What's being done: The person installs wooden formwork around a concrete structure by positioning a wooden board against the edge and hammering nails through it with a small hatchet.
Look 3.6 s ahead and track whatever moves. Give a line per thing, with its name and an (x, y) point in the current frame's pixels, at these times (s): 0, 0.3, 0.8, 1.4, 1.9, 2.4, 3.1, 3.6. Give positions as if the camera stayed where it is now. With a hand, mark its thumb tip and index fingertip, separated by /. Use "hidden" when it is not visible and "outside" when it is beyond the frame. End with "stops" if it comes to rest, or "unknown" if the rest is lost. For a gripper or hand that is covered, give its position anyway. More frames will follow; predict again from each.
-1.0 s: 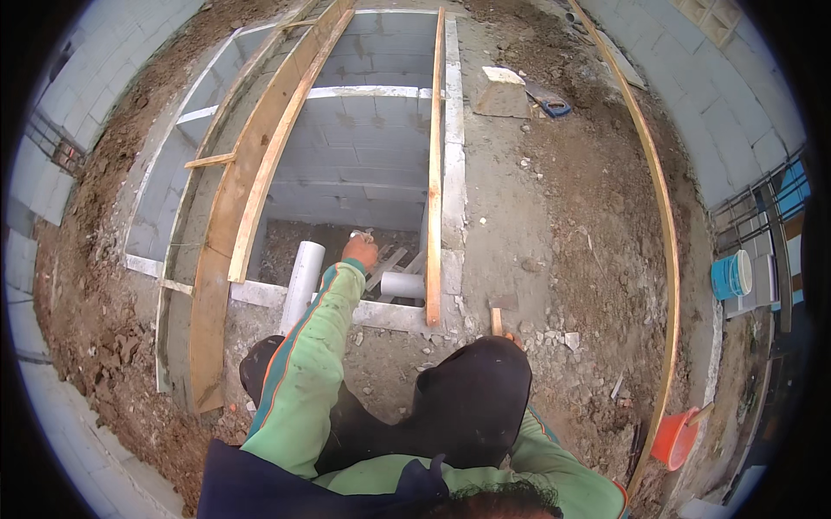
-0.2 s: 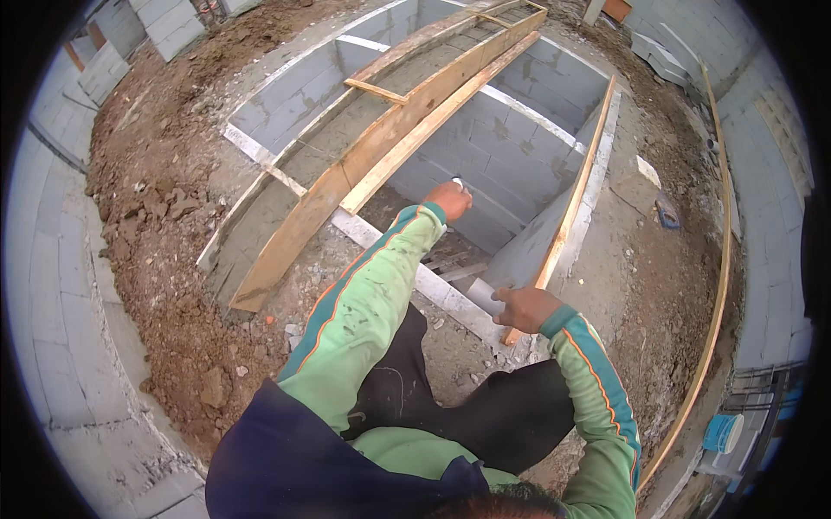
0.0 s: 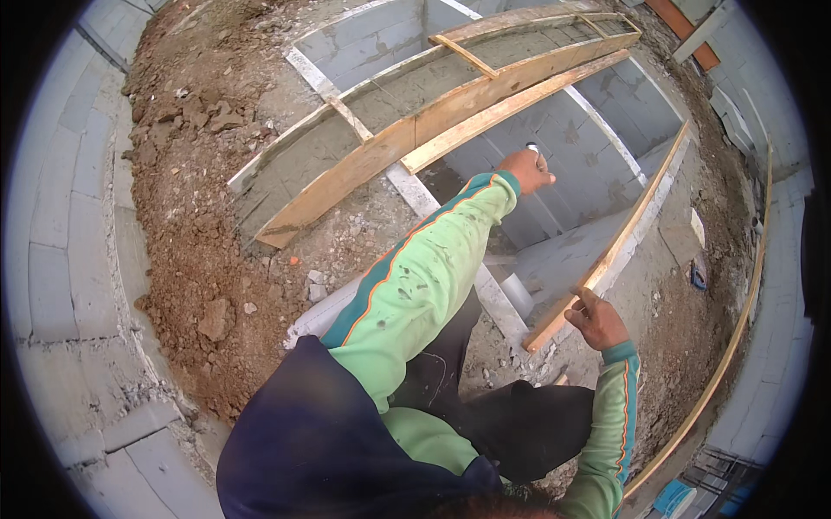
long pale wooden batten: (517, 103) (517, 103) (517, 103) (497, 100) (486, 107) (478, 111) (476, 111) (508, 95)
small silver and black tape measure: (532, 149) (414, 164) (377, 163) (382, 172) hidden hidden hidden hidden
left hand: (545, 182)/(535, 173) (431, 187)/(416, 167) (411, 186)/(391, 166) (402, 164)/(388, 175) (395, 159)/(388, 176) (393, 161)/(396, 174) (387, 160)/(390, 174) (384, 162)/(388, 176)
right hand: (569, 317)/(575, 293) (573, 355)/(591, 325) (559, 357)/(575, 332) (588, 350)/(603, 331) (483, 293)/(499, 243) (524, 275)/(538, 234) stops

